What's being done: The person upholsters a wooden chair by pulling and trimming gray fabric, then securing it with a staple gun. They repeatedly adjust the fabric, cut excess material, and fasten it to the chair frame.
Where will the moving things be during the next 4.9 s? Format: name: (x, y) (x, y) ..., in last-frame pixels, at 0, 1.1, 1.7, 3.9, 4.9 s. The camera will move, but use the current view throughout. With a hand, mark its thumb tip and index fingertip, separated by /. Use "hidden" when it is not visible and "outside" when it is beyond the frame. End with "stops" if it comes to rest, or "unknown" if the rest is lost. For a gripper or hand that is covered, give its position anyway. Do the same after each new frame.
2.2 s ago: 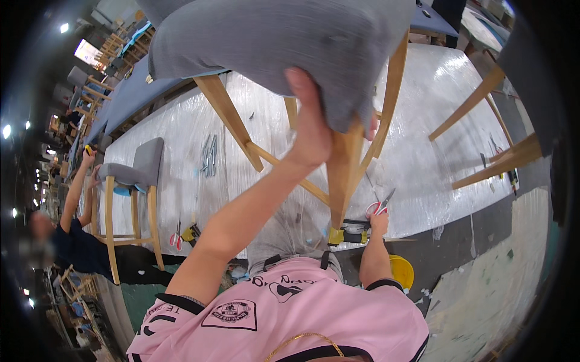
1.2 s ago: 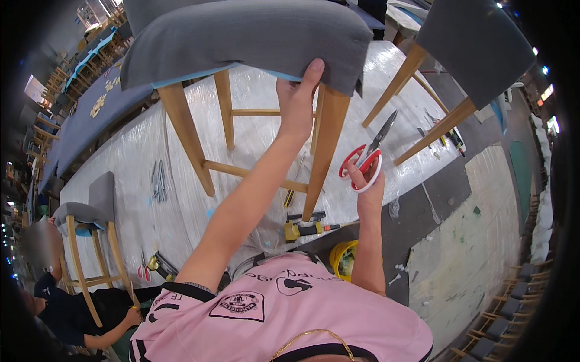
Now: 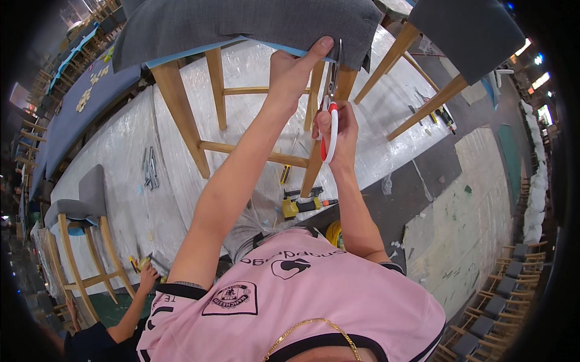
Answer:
wooden chair with gray upholstery: (254, 41) (253, 43) (254, 41) (258, 35) (259, 15)
red and white scissors: (332, 104) (344, 126) (345, 128) (354, 131) (335, 179)
left hand: (331, 42)/(322, 46) (332, 54)/(325, 50) (327, 75)/(320, 71) (174, 49)/(154, 53) (190, 51)/(175, 49)
right hand: (316, 112)/(324, 110) (329, 120)/(347, 116) (324, 118)/(340, 111) (342, 117)/(350, 108) (342, 159)/(343, 158)

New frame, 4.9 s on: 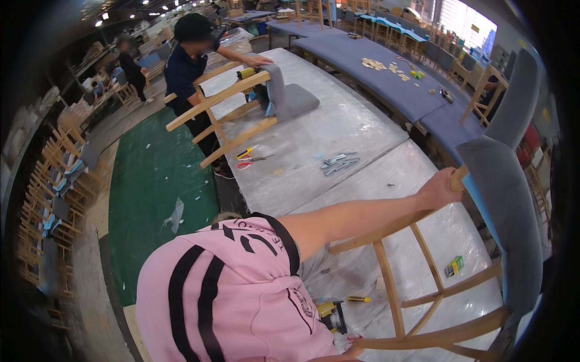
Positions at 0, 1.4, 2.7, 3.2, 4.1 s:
wooden chair with gray upholstery: (494, 226) (483, 256) (489, 287) (482, 282) (483, 263)
left hand: (460, 194)/(457, 174) (436, 189)/(436, 181) unknown
right hand: (374, 340)/(374, 340) (475, 332)/(478, 335) (477, 332)/(492, 310) (475, 335)/(492, 312) (318, 316)/(309, 310)

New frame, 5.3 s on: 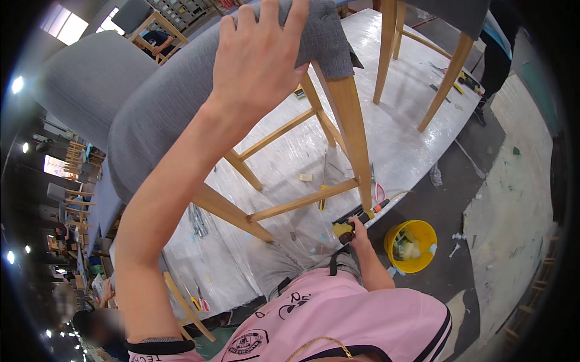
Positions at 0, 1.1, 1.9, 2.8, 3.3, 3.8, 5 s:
wooden chair with gray upholstery: (222, 109) (205, 118) (203, 117) (205, 62) (209, 60) (226, 61) (195, 134)
yellow and black pneumatic staple gun: (352, 225) (328, 160) (338, 147) (354, 237) (342, 225) stops
left hand: (304, 59)/outside (286, 45)/outside (294, 60)/(313, 2) (194, 13)/(191, 18) (179, 21)/(181, 29) (181, 32)/(178, 26) (127, 149)/(141, 134)
right hand: (350, 217)/(350, 219) (309, 146)/(316, 119) (301, 145)/(315, 131) (352, 230)/(353, 231) (330, 232)/(331, 236) (361, 106)/(351, 94) (317, 182)/(316, 179)

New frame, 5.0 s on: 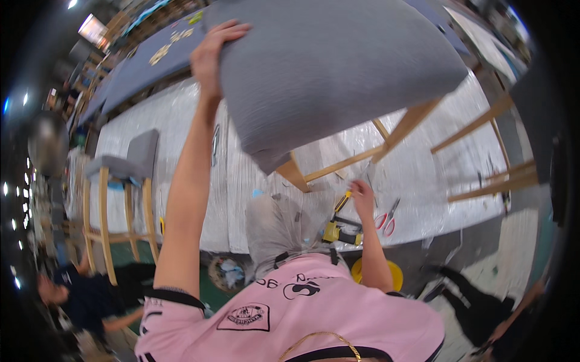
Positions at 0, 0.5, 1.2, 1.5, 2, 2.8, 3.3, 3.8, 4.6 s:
wooden chair with gray upholstery: (331, 86) (347, 113) stops
red and white scissors: (389, 218) (387, 215) (377, 210) (372, 194) (387, 162) (349, 168) (346, 174) (352, 162) (362, 179)
small gray fabric scrap: hidden hidden hidden hidden hidden (288, 160) (288, 161) (290, 161) (271, 163)
left hand: (216, 39)/(243, 34) (250, 107)/(245, 94) (268, 224)/(268, 214) (282, 178)/(280, 153) (307, 154)/(314, 147) (310, 157)/(317, 151) (310, 158)/(316, 154) (311, 165)/(317, 160) (279, 163)/(289, 157)
right hand: (352, 186)/(352, 181) (381, 222)/(392, 220) (386, 207)/(378, 202) (360, 199)/(362, 182) (389, 177)/(385, 144) (353, 176)/(358, 141) (351, 184)/(358, 144) (353, 184)/(354, 142) (357, 199)/(367, 168)

